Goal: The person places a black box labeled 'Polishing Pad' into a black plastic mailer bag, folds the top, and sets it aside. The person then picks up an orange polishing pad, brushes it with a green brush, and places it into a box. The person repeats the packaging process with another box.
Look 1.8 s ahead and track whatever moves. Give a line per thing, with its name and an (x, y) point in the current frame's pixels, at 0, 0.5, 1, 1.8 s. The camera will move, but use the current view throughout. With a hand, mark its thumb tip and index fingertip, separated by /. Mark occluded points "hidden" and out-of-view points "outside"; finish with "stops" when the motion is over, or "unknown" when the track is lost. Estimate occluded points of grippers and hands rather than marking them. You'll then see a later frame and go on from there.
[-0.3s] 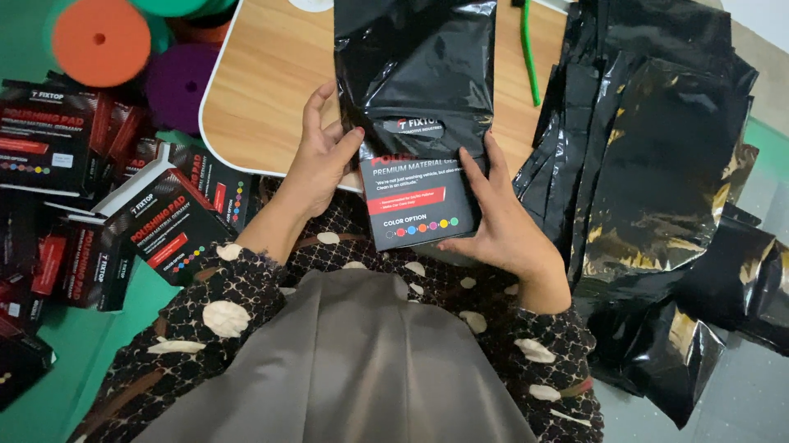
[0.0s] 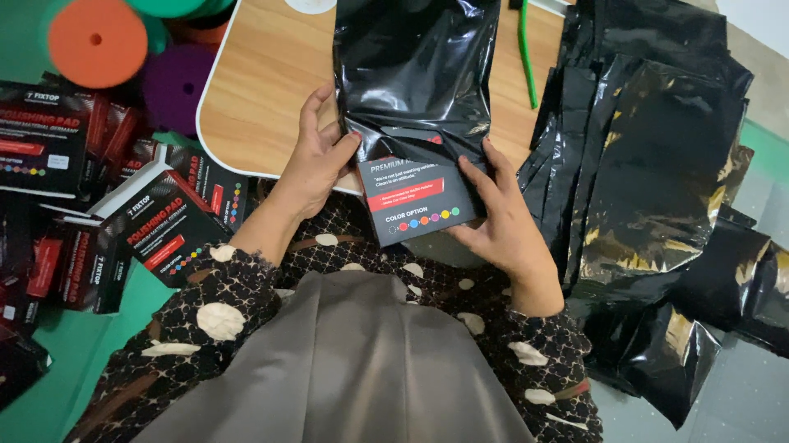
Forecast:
black polishing pad box: (417, 183) (426, 203) (427, 196) (429, 197)
black plastic mailer bag: (415, 64) (428, 82) stops
left hand: (355, 136)/(329, 90) (365, 148)/(348, 110) (368, 172)/(357, 130) (369, 154)/(369, 152)
right hand: (445, 227)/(462, 160) (412, 257)/(387, 194) (411, 248)/(393, 189) (414, 245)/(395, 190)

